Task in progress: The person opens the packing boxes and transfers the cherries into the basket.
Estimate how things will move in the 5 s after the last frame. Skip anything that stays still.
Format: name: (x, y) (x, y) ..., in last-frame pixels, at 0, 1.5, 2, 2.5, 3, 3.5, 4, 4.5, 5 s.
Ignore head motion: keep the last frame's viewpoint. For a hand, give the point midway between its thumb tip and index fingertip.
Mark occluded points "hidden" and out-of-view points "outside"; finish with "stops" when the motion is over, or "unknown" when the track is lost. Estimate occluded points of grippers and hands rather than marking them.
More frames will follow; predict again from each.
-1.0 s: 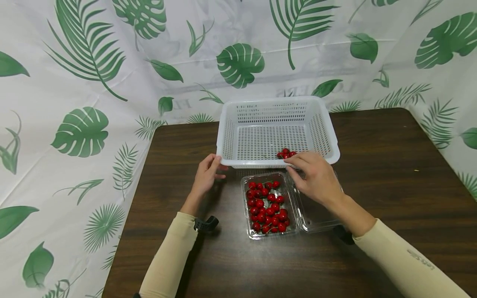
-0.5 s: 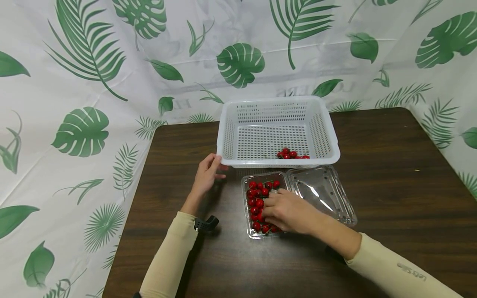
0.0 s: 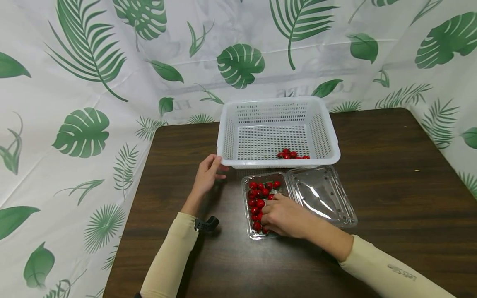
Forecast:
red cherry: hidden (262, 209) (269, 197) (287, 162) (298, 154) (298, 156) (298, 156) hidden hidden
right hand: (268, 228) (274, 214) (271, 193) (287, 157) (299, 150) (300, 152) (301, 154) (302, 154) (299, 157)

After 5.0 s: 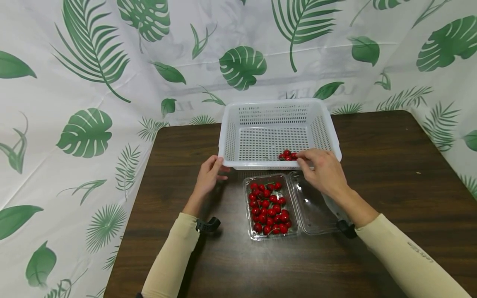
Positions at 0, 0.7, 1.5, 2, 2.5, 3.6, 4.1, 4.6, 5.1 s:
red cherry: hidden hidden hidden hidden hidden (270, 214) (267, 196) (279, 163) (283, 156)
right hand: (300, 158) (281, 199) (291, 211) (289, 211) (288, 210) (277, 211) (276, 194) (288, 164) (293, 155)

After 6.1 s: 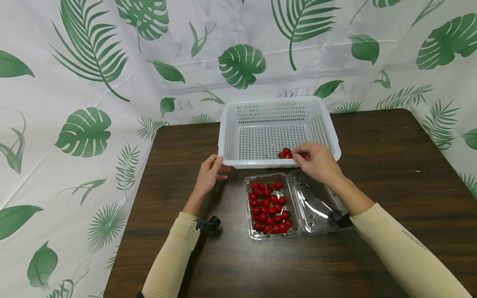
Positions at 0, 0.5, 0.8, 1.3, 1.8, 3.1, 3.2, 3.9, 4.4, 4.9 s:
red cherry: hidden hidden hidden hidden hidden (251, 195) (248, 195) (259, 193) (269, 186) (285, 174)
right hand: (295, 155) (288, 170) (275, 199) (271, 199) (263, 201) (263, 200) (263, 199) (276, 196) (281, 186) (290, 166)

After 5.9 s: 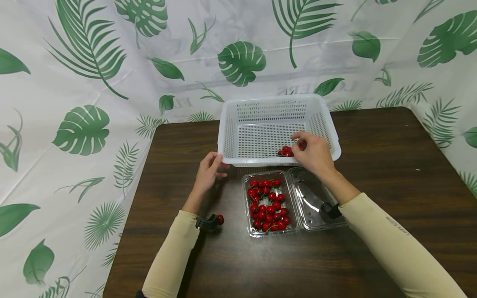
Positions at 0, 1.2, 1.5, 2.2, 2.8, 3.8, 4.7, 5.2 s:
red cherry: (220, 219) (220, 219) (220, 219) hidden hidden hidden (283, 152) hidden
right hand: (297, 142) (257, 175) (232, 208) (221, 222) (223, 221) (229, 204) (274, 153) (285, 150)

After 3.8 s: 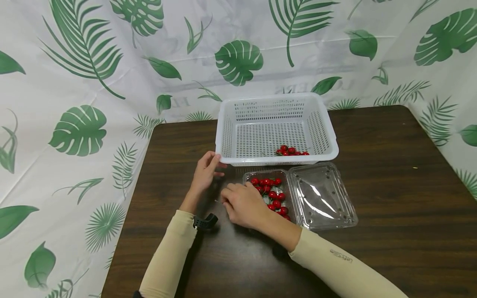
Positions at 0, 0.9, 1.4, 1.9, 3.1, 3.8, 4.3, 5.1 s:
red cherry: hidden (280, 151) hidden hidden (266, 156) stops
red cherry: hidden hidden hidden hidden hidden hidden (254, 199) (277, 162)
right hand: (227, 204) (272, 152) (283, 149) (282, 149) (256, 195) (250, 197) (255, 192) (279, 155)

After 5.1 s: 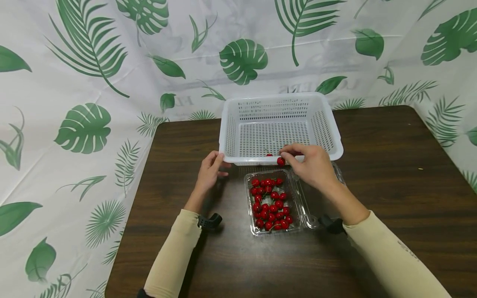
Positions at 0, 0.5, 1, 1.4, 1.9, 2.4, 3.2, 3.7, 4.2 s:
red cherry: (281, 161) (296, 151) (295, 152) hidden hidden hidden hidden hidden hidden
right hand: (284, 154) (298, 140) (299, 144) (298, 144) (293, 150) (275, 217) (277, 224) (277, 221) (273, 209)

